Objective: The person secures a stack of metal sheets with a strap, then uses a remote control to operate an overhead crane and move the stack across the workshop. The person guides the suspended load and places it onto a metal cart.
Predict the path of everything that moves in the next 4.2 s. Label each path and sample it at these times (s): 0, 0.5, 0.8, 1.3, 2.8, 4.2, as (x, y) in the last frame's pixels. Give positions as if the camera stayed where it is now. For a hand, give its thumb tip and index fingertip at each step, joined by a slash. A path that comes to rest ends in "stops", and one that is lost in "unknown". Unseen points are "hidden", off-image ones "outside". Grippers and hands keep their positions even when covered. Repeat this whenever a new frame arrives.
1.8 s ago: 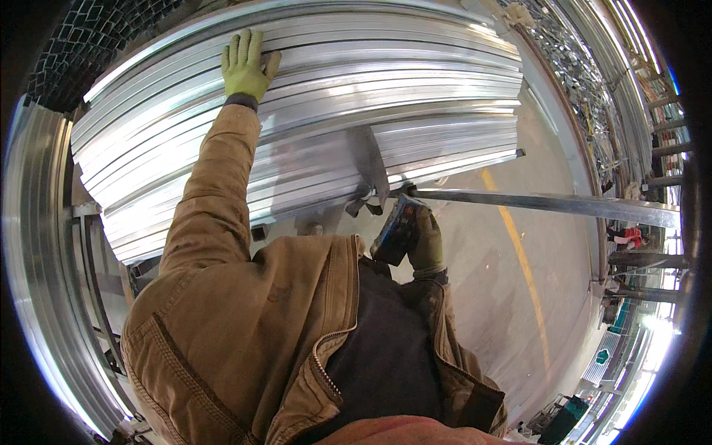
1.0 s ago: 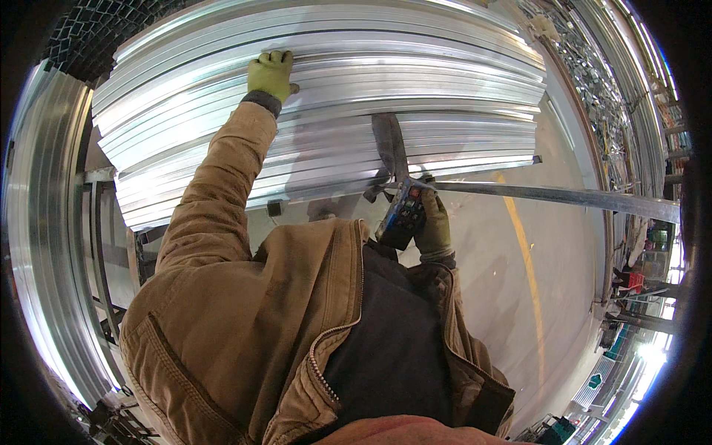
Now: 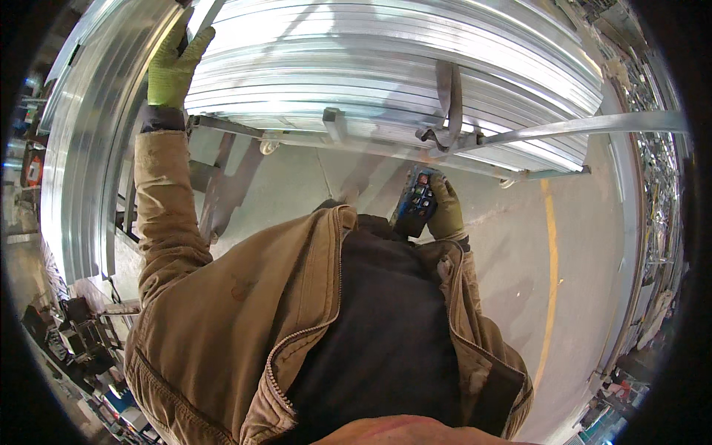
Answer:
black and blue crane remote control: (415, 201) (409, 205) (411, 213) (408, 219) (411, 232) (430, 224)
square metal post: (204, 16) (210, 61) (238, 42) (251, 38) outside outside
right hand: (438, 176)/(426, 172) (426, 183)/(418, 176) (435, 191)/(424, 184) (437, 199)/(424, 193) (436, 217)/(427, 210) (454, 209)/(445, 202)

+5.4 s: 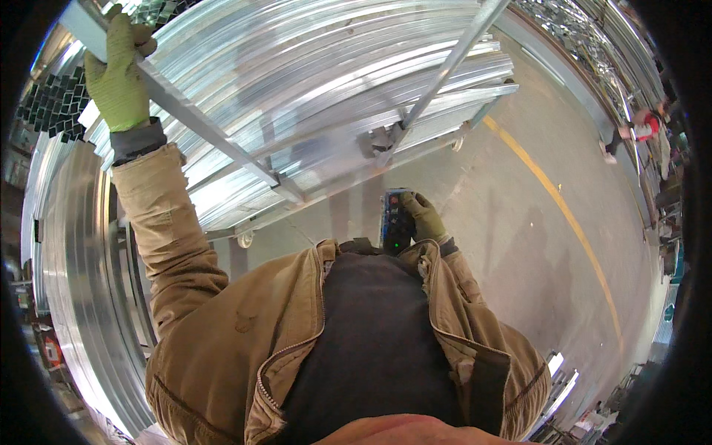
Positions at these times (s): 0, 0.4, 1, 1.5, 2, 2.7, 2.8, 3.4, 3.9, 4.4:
square metal post: (169, 98) (169, 111) (177, 108) (181, 110) (182, 113) (188, 125) (188, 122) (185, 121) (188, 122) (182, 116)
left hand: (118, 25)/(121, 15) (114, 56)/(116, 38) (123, 36)/(122, 25) (125, 30)/(123, 17) (123, 32)/(123, 17) (118, 14)/outside (117, 14)/(119, 4) (113, 22)/(117, 9) (114, 20)/(118, 4) (111, 12)/outside

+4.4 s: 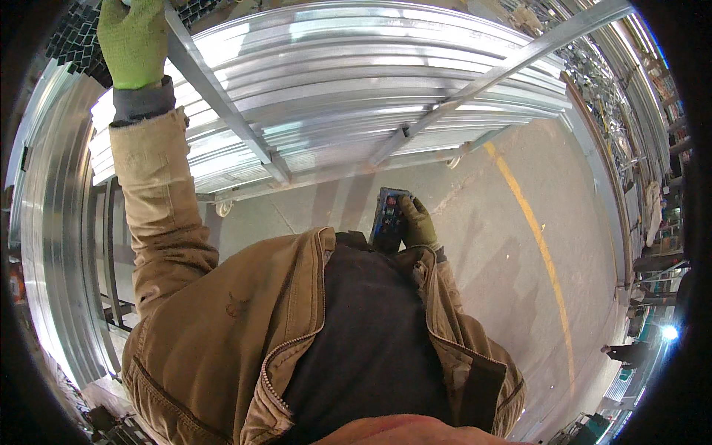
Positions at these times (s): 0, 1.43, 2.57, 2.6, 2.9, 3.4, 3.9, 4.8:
black and blue crane remote control: (389, 219) (388, 223) (382, 214) (381, 214) (376, 204) (377, 209) (394, 228) (375, 190)
square metal post: (195, 69) (196, 72) (184, 55) (183, 49) (178, 25) (198, 63) (208, 98) (192, 75)
left hand: outside outside (185, 4)/outside (188, 5)/outside (213, 33)/(201, 26) (232, 73)/(214, 68) (245, 111)/(233, 101) (203, 38)/(193, 32)
right hand: (406, 196)/(394, 194) (405, 198)/(393, 197) (391, 192)/(385, 185) (391, 191)/(385, 184) (388, 188)/(379, 181) (375, 210)/(372, 193) (399, 216)/(391, 212) (387, 166)/(370, 175)

